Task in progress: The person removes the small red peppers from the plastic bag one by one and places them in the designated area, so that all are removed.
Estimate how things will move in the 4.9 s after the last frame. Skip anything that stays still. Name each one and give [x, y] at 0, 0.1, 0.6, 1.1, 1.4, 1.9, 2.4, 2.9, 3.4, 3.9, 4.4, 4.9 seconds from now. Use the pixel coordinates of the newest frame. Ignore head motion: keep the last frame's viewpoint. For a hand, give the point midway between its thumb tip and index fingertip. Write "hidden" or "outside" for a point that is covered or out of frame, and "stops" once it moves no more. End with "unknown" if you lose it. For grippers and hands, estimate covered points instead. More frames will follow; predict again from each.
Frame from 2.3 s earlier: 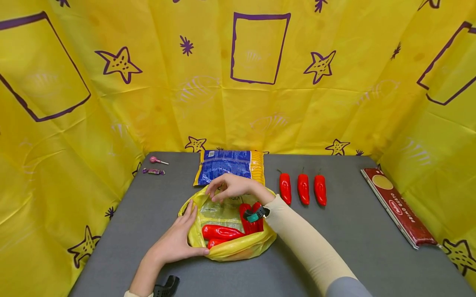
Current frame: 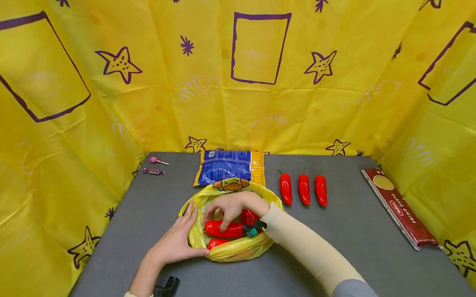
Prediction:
small red pepper: [224, 229] [225, 228] [235, 217] [243, 211] [253, 206] [266, 207] [290, 201] [304, 192] [335, 189] [341, 196] [340, 193] [340, 191]
right hand: [209, 230] [210, 228] [219, 215] [229, 204] [242, 196] [257, 195] [284, 189] [302, 181] [336, 176] [341, 184] [340, 182] [340, 180]

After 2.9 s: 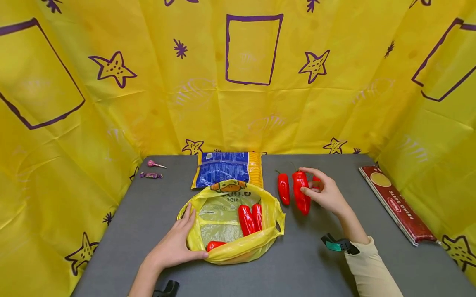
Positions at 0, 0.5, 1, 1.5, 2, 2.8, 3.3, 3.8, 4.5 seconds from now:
small red pepper: [301, 192] [331, 188] [338, 195] [337, 192] stops
right hand: [299, 180] [333, 175] [339, 182] [337, 180] [337, 178] [338, 177] [325, 171] [293, 176] [242, 167]

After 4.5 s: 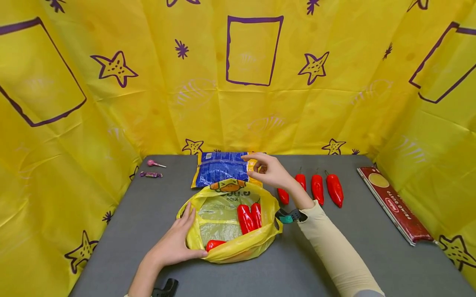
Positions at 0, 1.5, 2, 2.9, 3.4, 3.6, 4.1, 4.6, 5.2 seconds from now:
small red pepper: [216, 244] [216, 244] [220, 246] [224, 239] [226, 235] [228, 232] [233, 222] [235, 211] [266, 203]
right hand: [242, 167] [204, 236] [210, 249] [210, 243] [210, 238] [211, 233] [215, 219] [222, 199] [261, 190]

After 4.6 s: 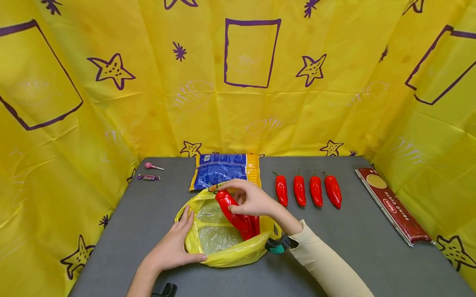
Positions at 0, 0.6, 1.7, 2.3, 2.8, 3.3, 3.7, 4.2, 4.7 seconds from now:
small red pepper: [234, 214] [265, 205] [297, 223] stops
right hand: [221, 201] [260, 192] [294, 210] [292, 213] [291, 213] [294, 212] [296, 204] [279, 188] [257, 178]

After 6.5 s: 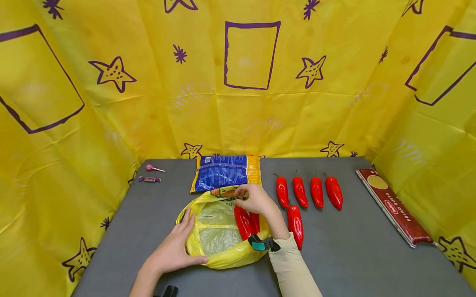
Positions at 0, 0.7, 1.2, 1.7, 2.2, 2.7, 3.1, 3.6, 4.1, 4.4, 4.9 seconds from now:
small red pepper: [242, 224] [241, 224] [236, 226] [235, 225] [232, 217] [231, 213] [229, 207] [231, 200] [252, 199] [271, 204] [289, 220]
right hand: [231, 202] [232, 214] [226, 218] [223, 217] [221, 206] [220, 201] [218, 193] [222, 186] [246, 185] [265, 189] [300, 200]

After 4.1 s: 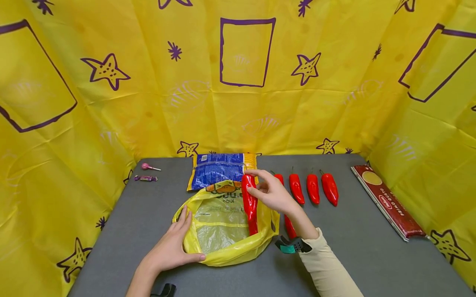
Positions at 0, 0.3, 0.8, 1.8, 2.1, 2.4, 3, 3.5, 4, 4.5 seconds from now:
small red pepper: [249, 196] [268, 201] [285, 217] [284, 224] [280, 223] [277, 224] [299, 213] [317, 222] stops
right hand: [243, 182] [262, 186] [296, 197] [278, 213] [272, 213] [270, 213] [295, 202] [313, 212] stops

